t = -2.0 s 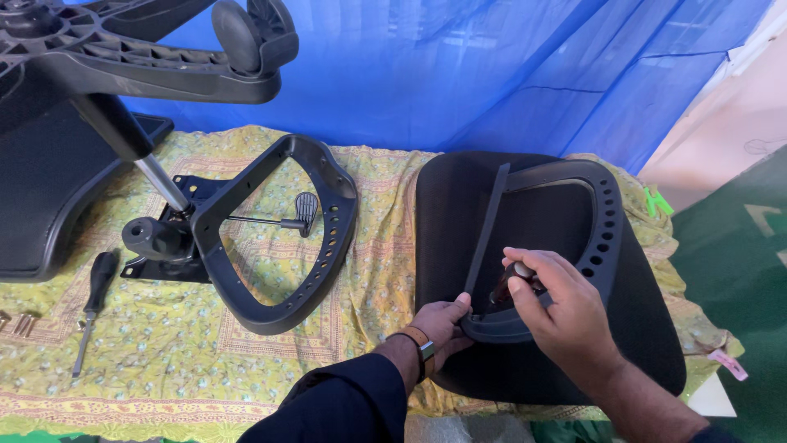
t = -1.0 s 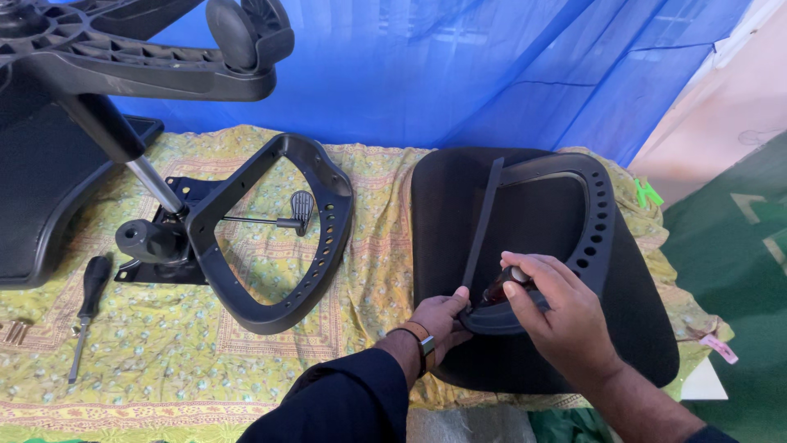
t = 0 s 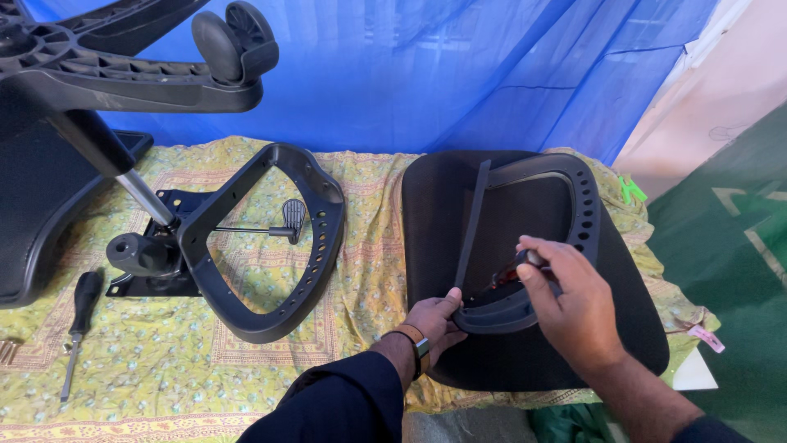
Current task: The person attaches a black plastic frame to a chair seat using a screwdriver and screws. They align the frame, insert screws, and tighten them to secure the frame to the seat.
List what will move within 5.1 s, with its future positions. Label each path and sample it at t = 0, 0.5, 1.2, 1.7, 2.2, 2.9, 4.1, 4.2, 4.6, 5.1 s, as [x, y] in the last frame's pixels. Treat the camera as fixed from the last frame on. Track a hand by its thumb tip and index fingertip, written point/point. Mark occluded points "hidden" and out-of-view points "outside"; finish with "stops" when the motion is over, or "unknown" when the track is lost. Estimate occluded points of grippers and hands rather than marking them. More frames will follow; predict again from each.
red-handled screwdriver: [509, 272] [528, 259] [521, 257] [517, 259] [531, 261] [532, 261] [532, 256] stops
black plastic armrest frame: [584, 219] [584, 213] [582, 224] [579, 229] [589, 233] [592, 234] [580, 218] stops
right hand: [524, 268]/[527, 243] [548, 255]/[553, 232] [528, 257]/[535, 235] [525, 260]/[532, 238] [534, 264]/[546, 241] [536, 263]/[546, 240] [554, 254]/[558, 236] stops

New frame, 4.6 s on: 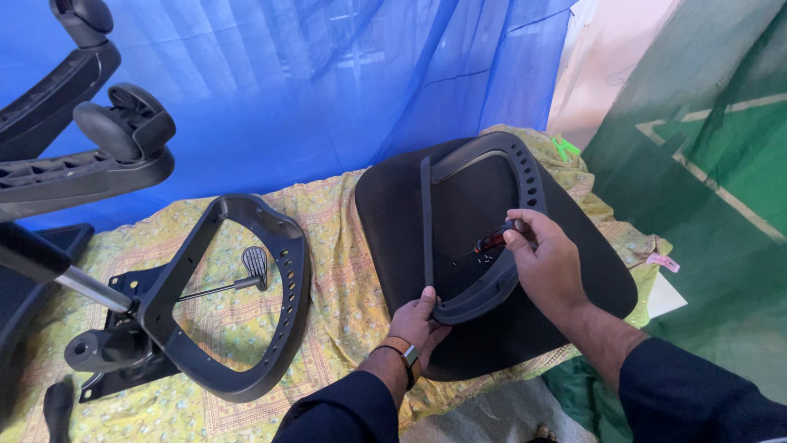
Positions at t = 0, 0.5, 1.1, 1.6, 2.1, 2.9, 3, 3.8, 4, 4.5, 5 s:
right hand: [508, 233]/[511, 213] [508, 234]/[512, 215] [503, 238]/[505, 218] [498, 239]/[499, 218] [497, 240]/[498, 219] [494, 240]/[496, 220] [495, 240]/[497, 220] [490, 246]/[491, 224] stops

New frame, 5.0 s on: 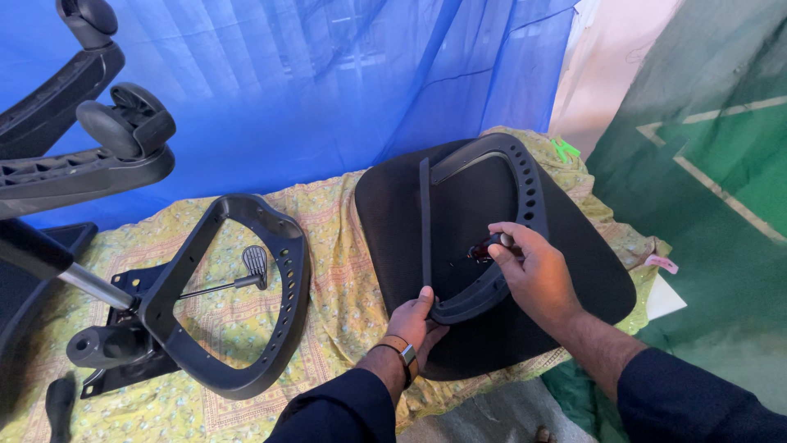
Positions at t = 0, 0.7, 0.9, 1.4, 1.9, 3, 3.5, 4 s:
red-handled screwdriver: [484, 249] [483, 248] [483, 248] [484, 248] [484, 249] [489, 251] [494, 248] [512, 247]
left hand: [426, 288]/[440, 298] [425, 289]/[439, 300] [423, 289]/[438, 300] [424, 289]/[438, 299] [425, 287]/[438, 299] [427, 289]/[442, 299] [424, 290]/[439, 299] [434, 291]/[411, 286]
right hand: [491, 249]/[491, 229] [490, 246]/[491, 226] [491, 245]/[492, 226] [492, 246]/[494, 226] [493, 246]/[495, 226] [498, 247]/[500, 230] [509, 241]/[510, 224] [533, 239]/[532, 225]

